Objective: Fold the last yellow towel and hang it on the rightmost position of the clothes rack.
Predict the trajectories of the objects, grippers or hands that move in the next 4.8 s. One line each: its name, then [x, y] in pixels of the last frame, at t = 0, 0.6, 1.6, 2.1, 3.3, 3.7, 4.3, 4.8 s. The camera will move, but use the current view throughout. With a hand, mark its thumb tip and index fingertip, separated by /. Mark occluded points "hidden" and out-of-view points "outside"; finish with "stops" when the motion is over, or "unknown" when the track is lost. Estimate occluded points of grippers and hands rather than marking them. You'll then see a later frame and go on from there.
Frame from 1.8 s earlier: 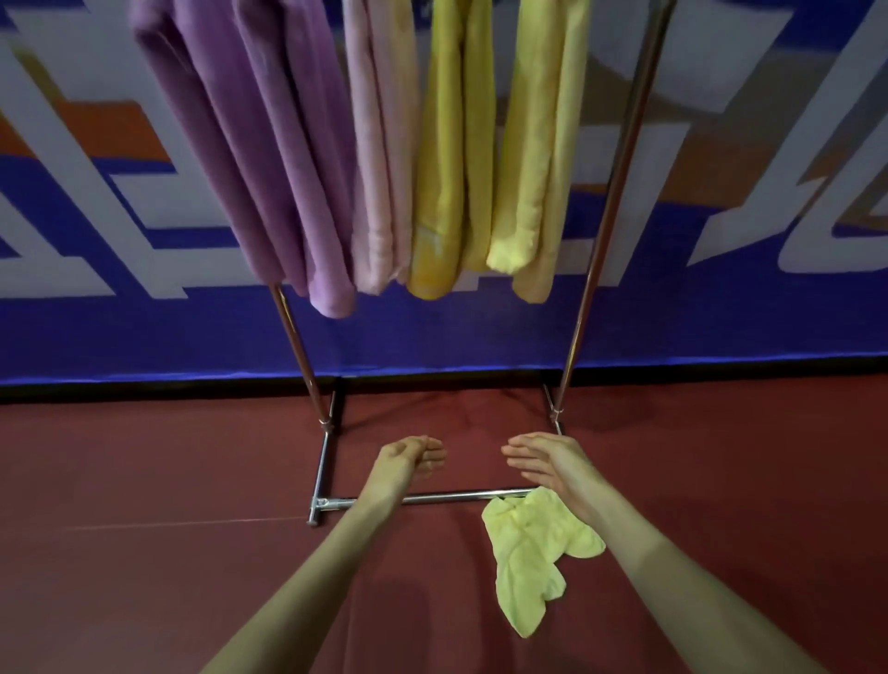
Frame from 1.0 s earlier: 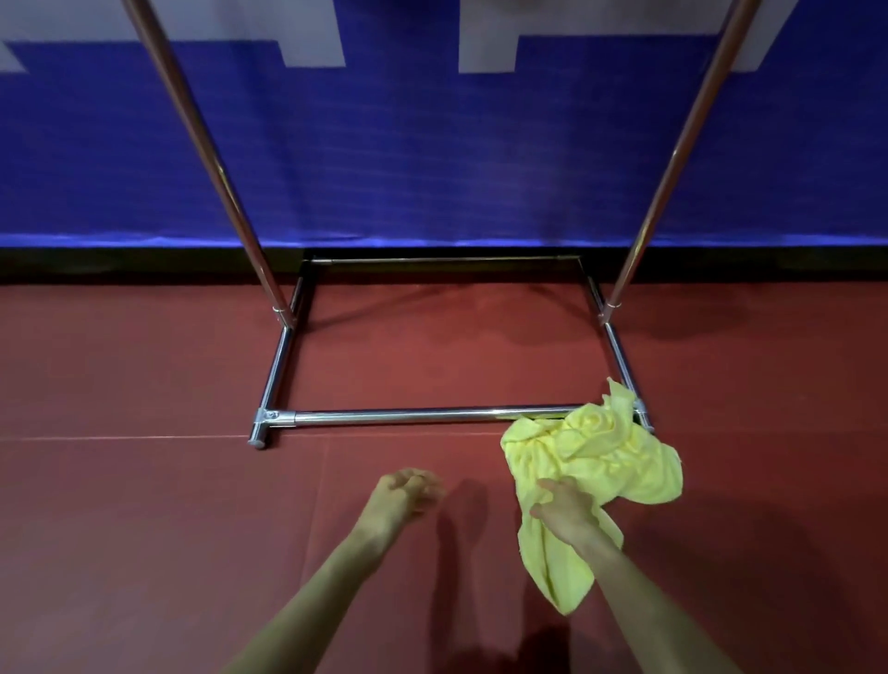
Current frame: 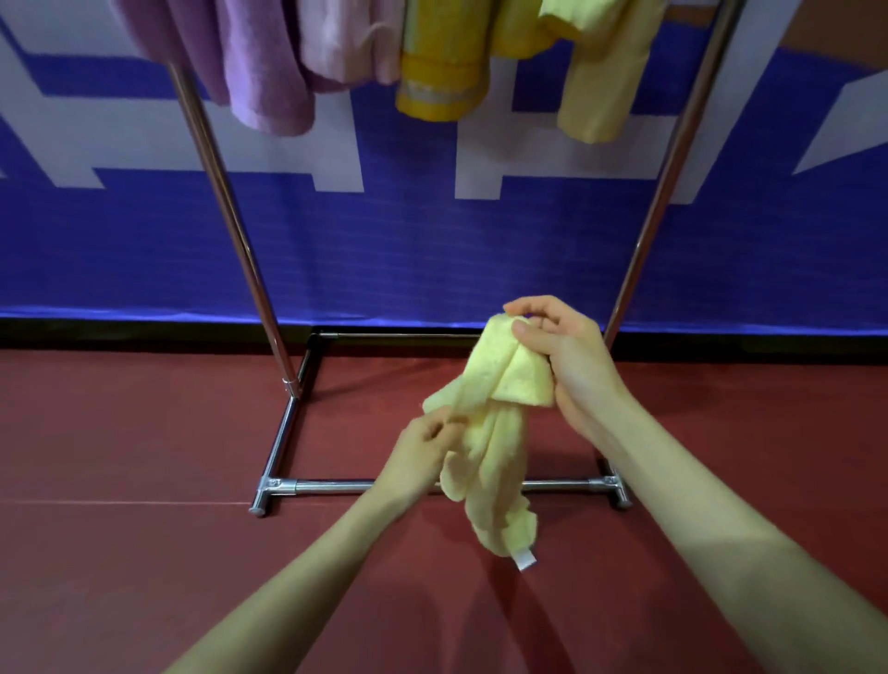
pale yellow towel: [494, 424] [420, 269] hidden hidden hidden hidden hidden hidden
left hand: [468, 424]/[461, 444] [419, 189]/[424, 240] unknown

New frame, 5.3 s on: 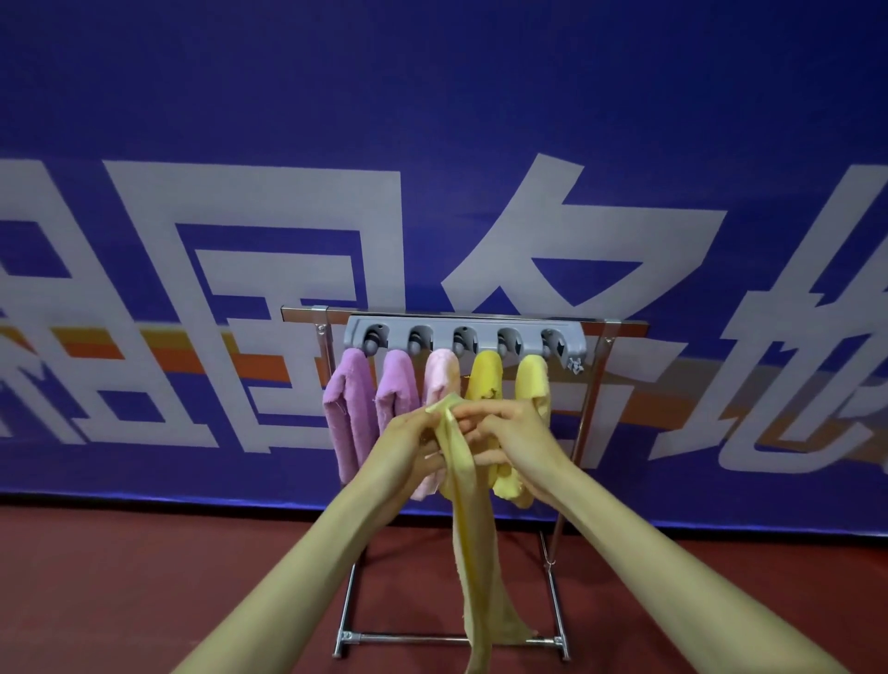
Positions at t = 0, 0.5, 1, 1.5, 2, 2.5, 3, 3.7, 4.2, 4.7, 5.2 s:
pale yellow towel: [476, 535] [434, 521] [398, 507] [440, 497] [442, 503] [425, 529] [431, 522] [445, 506] [453, 437] [466, 399] [484, 426]
left hand: [443, 416]/[470, 406] [426, 420]/[455, 413] [398, 387]/[401, 408] [374, 393]/[355, 423] [401, 402]/[391, 432] [400, 402]/[392, 432] [416, 403]/[403, 435] [420, 392]/[420, 396] [460, 413]/[461, 413] [446, 463]/[450, 465] [457, 552]/[456, 528]
right hand: [480, 430]/[449, 417] [468, 432]/[449, 405] [463, 464]/[477, 485] [487, 393]/[497, 390] [505, 439]/[499, 415] [505, 453]/[457, 457] [469, 442]/[459, 433] [445, 374]/[437, 363] [464, 265]/[462, 252] [510, 200]/[519, 183] [553, 196]/[567, 179]

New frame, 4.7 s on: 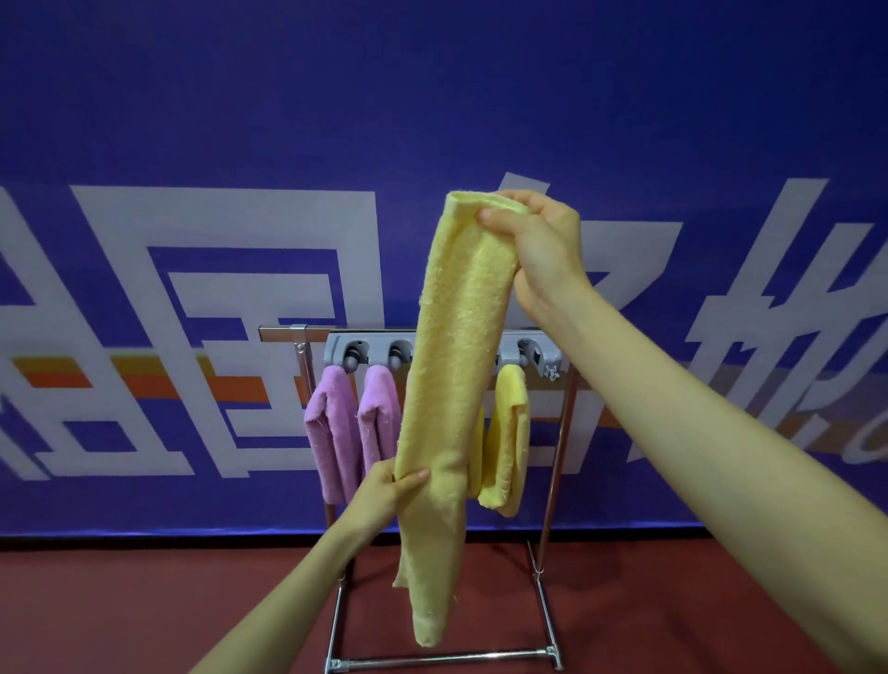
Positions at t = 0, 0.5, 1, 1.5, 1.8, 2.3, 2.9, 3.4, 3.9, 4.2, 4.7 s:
pale yellow towel: [447, 410] [465, 435] [452, 484] [455, 515] [460, 503] [393, 494] [470, 486] [608, 447] [581, 397] [565, 405] [580, 402]
left hand: [431, 474]/[434, 477] [444, 562]/[443, 539] [445, 460]/[454, 468] [484, 444]/[493, 451] [448, 447]/[449, 447] [386, 462]/[400, 467] [454, 467]/[469, 466] [573, 418]/[564, 427] [549, 367]/[562, 372] [532, 357]/[542, 361] [540, 369]/[542, 374]
right hand: [480, 219]/[488, 203] [520, 214]/[532, 198] [551, 334]/[550, 310] [488, 441]/[463, 447] [473, 451]/[463, 461] [440, 449]/[423, 439] [493, 425]/[479, 411] [599, 400]/[582, 391] [572, 355]/[564, 346] [564, 359]/[563, 353] [560, 372]/[560, 367]

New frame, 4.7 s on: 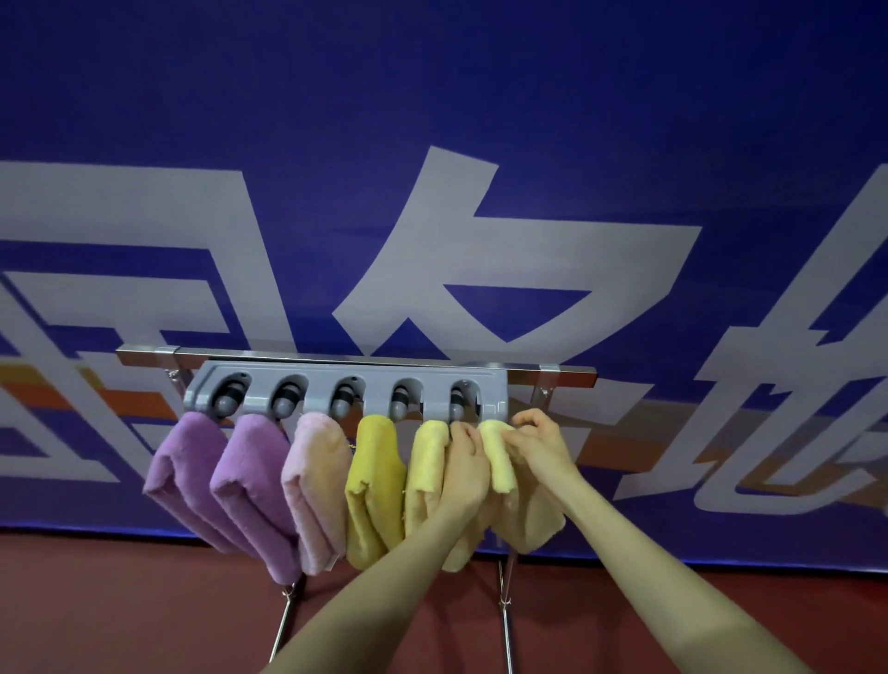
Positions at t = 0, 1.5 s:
pale yellow towel: [516, 493] [473, 503]
left hand: [473, 430]/[477, 437] [334, 535]/[353, 541]
right hand: [505, 433]/[508, 423] [417, 561]/[403, 568]

